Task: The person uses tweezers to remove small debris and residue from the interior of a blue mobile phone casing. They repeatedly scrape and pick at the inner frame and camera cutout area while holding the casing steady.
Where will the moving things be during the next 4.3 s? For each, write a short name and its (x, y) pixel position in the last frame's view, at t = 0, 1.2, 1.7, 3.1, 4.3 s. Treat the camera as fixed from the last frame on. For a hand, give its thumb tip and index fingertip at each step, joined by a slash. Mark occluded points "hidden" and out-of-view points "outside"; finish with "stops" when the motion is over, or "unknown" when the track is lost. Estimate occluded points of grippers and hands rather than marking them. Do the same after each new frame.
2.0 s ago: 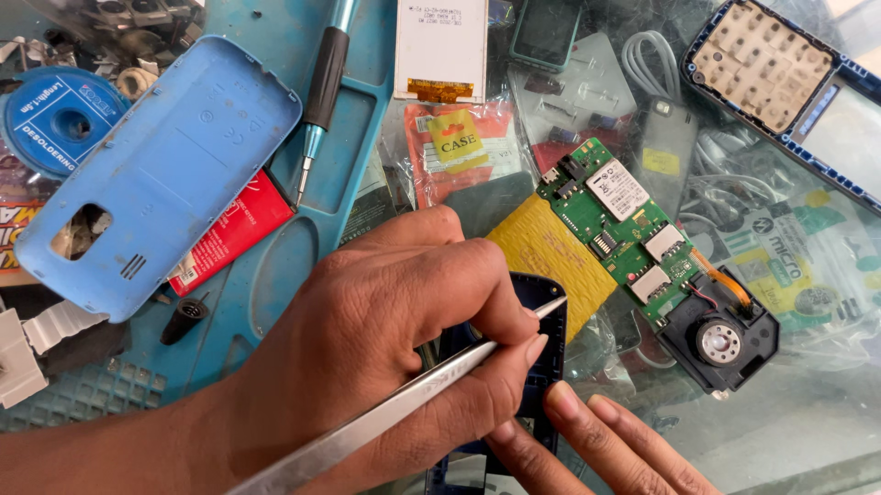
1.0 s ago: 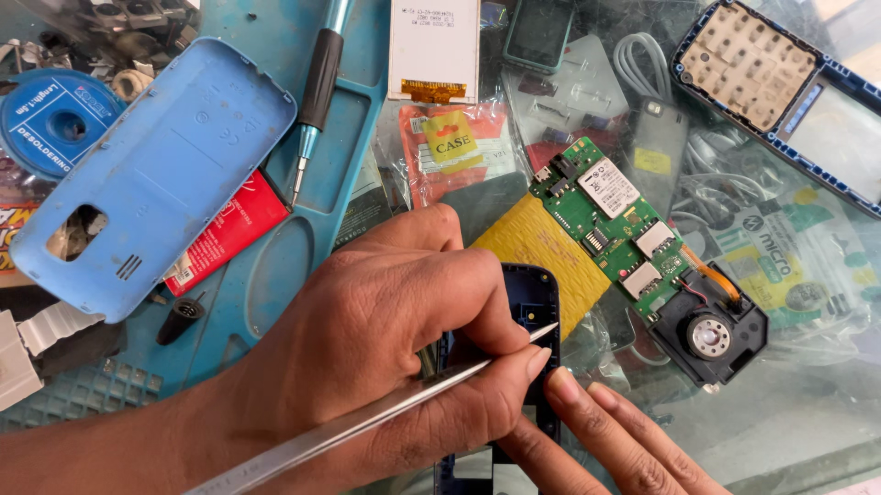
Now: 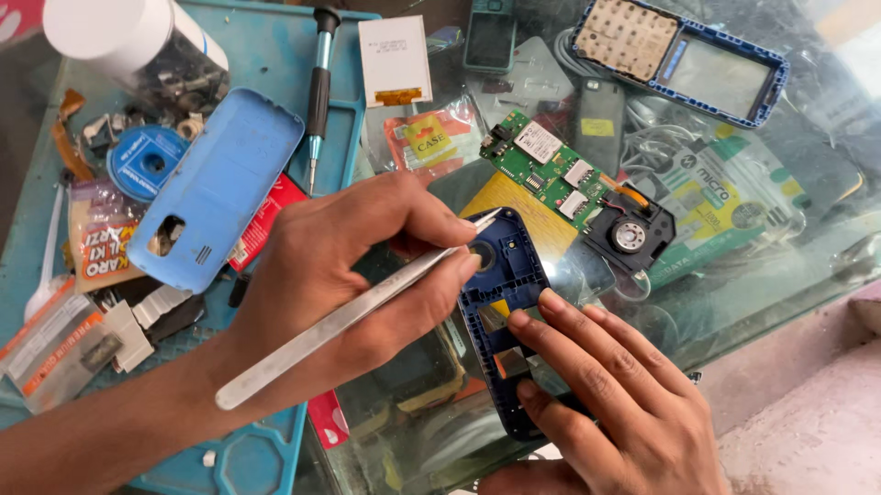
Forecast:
metal tweezers: (355, 311) (395, 376) (386, 379) (371, 373) (419, 396)
dark blue phone inner casing: (511, 322) (519, 377) (517, 380) (496, 402) (470, 395)
left hand: (459, 272)/(450, 250) (489, 328)/(457, 317) (488, 332)/(446, 325) (442, 314)/(412, 309) (476, 346)/(449, 347)
right hand: (491, 462)/(538, 394) (513, 414)/(494, 403) (509, 417)/(491, 409) (507, 437)/(475, 420) (491, 418)/(453, 406)

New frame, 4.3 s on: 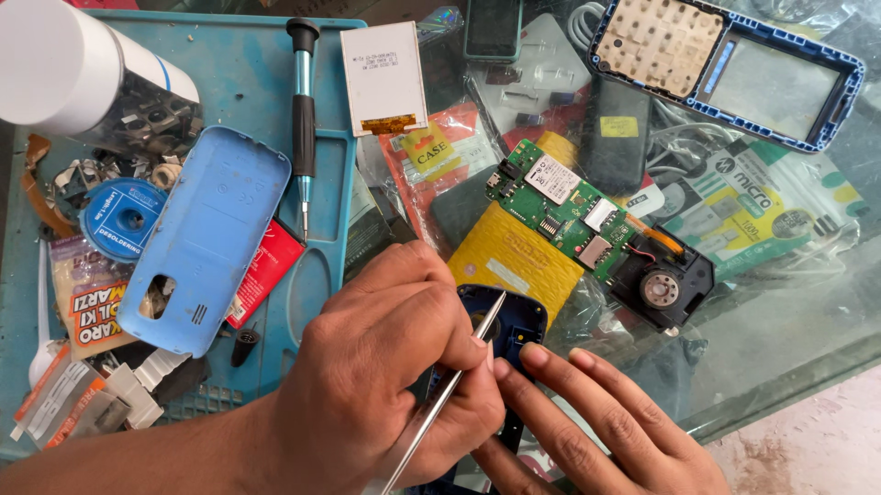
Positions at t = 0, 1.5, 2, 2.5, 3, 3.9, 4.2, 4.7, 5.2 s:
metal tweezers: (435, 408) (448, 407) (421, 401) (429, 402) (433, 404) (422, 408) (387, 406) (393, 412) (403, 409)
left hand: (486, 357)/(459, 362) (489, 361)/(460, 366) (461, 334)/(432, 345) (470, 344)/(439, 362) (472, 339)/(436, 364) (474, 334)/(446, 348) (452, 321)/(419, 341) (473, 342)/(437, 349) (486, 337)/(451, 343)
right hand: (512, 417)/(473, 408) (516, 425)/(477, 409) (509, 431)/(466, 415) (497, 435)/(463, 416) (493, 428)/(466, 413) (495, 439)/(466, 427) (499, 437)/(462, 426) (489, 430)/(483, 428) (488, 425)/(504, 418)

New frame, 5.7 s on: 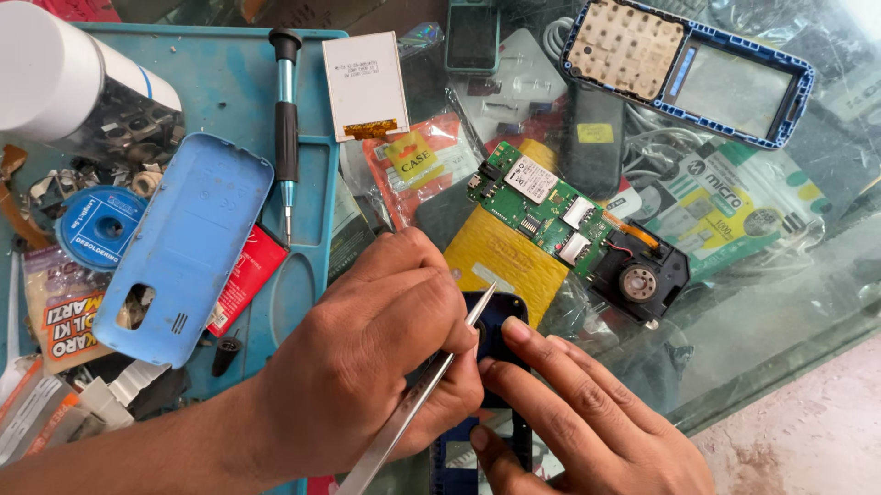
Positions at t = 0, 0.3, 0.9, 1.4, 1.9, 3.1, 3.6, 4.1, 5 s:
metal tweezers: (414, 400) (400, 405) (399, 409) (398, 409) (400, 405) (374, 399) (366, 394) (385, 411) (291, 410)
left hand: (468, 344)/(446, 341) (453, 350)/(434, 344) (454, 354)/(428, 358) (459, 352)/(444, 356) (482, 369)/(462, 365) (470, 378)/(442, 365) (473, 358)/(441, 348) (468, 387)/(439, 380) (424, 317)/(388, 325)
right hand: (483, 425)/(494, 412) (495, 421)/(503, 364) (494, 425)/(503, 364) (494, 414)/(500, 360) (495, 413)/(501, 359) (508, 408)/(503, 363) (508, 412)/(499, 367) (508, 408)/(497, 366) (502, 427)/(498, 387)

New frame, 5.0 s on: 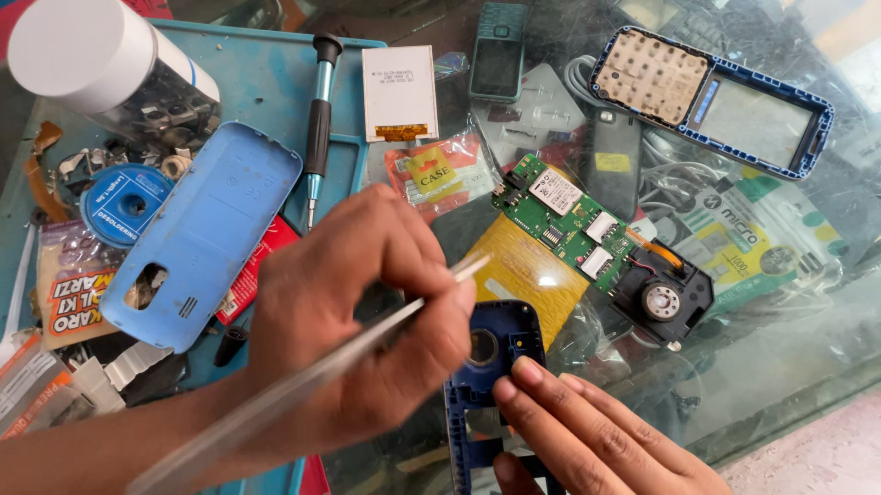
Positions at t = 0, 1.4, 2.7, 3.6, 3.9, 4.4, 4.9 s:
metal tweezers: (319, 371) (360, 334) (417, 408) (434, 410) (436, 405) (442, 404) (444, 403)
dark blue phone inner casing: (497, 410) (507, 417) (478, 386) stops
left hand: (458, 293)/(423, 296) (492, 284)/(456, 274) (480, 367)/(462, 352) (491, 371)/(481, 362) (494, 378)/(477, 365) (493, 377)/(481, 362) (497, 372)/(484, 357)
right hand: (512, 433)/(514, 388) outside (502, 442)/(480, 405) (513, 454)/(480, 408) (511, 456)/(476, 414) (511, 456)/(473, 423) (515, 449)/(481, 407)

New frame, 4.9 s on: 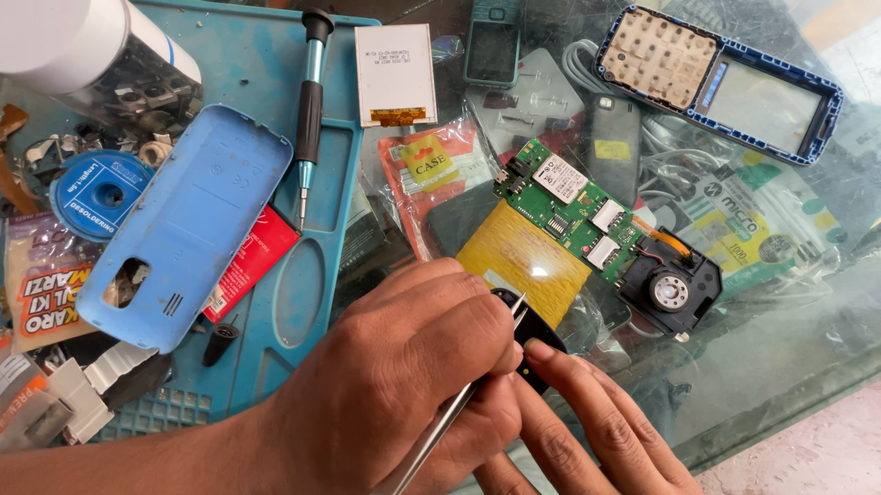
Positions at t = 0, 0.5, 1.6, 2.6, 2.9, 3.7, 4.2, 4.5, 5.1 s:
metal tweezers: (449, 412) (391, 398) (421, 401) (396, 415) (368, 410) (384, 403) (404, 413) (402, 410) (414, 410)
left hand: (503, 377)/(491, 363) (486, 345)/(465, 331) (488, 348)/(460, 344) (449, 361)/(413, 382) (452, 344)/(433, 349) (469, 339)/(460, 330) (485, 353)/(467, 348) (483, 347)/(470, 341) (491, 351)/(473, 343)
right hand: (519, 451)/(483, 409) (519, 447)/(472, 398) (514, 444)/(479, 405) (518, 446)/(472, 395) (520, 438)/(468, 388) (519, 446)/(467, 394) (517, 440)/(473, 399) stops

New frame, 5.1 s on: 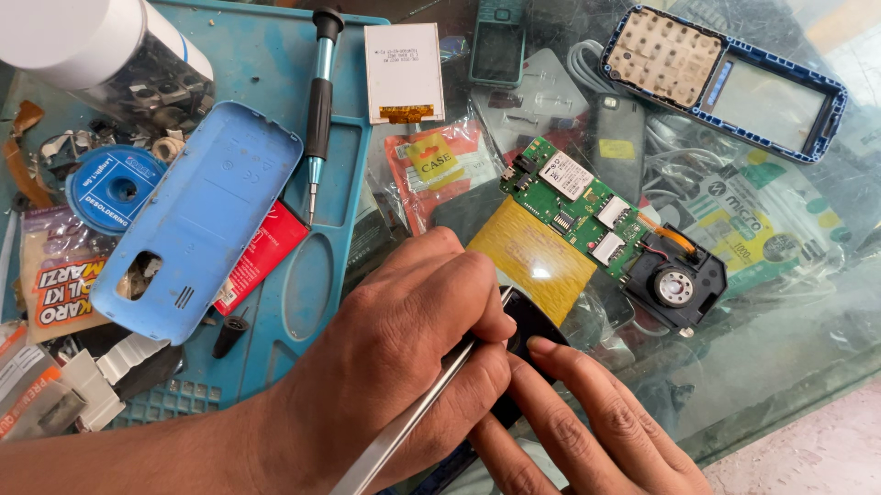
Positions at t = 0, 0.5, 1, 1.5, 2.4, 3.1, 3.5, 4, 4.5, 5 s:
metal tweezers: (418, 406) (414, 404) (424, 404) (422, 416) (443, 410) (370, 372) (385, 381) (381, 384) (378, 351) (380, 368)
dark blue phone inner casing: (482, 392) (483, 393) (486, 392) (488, 393) (489, 392) (464, 420) outside outside (530, 434) (521, 426)
left hand: (495, 347)/(477, 339) (492, 351)/(474, 342) (497, 352)/(483, 340) (507, 380)/(491, 354) (517, 355)/(500, 345) (488, 292)/(467, 287) (500, 312)/(476, 302) (503, 314)/(472, 307) (493, 272)/(463, 258) (508, 291)/(473, 268)
right hand: (521, 445)/(482, 396) (529, 441)/(479, 394) (522, 439)/(482, 397) (514, 432)/(486, 394) (522, 433)/(488, 388) (510, 461)/(467, 423) outside outside (578, 481)/(574, 404) (564, 494)/(536, 477)

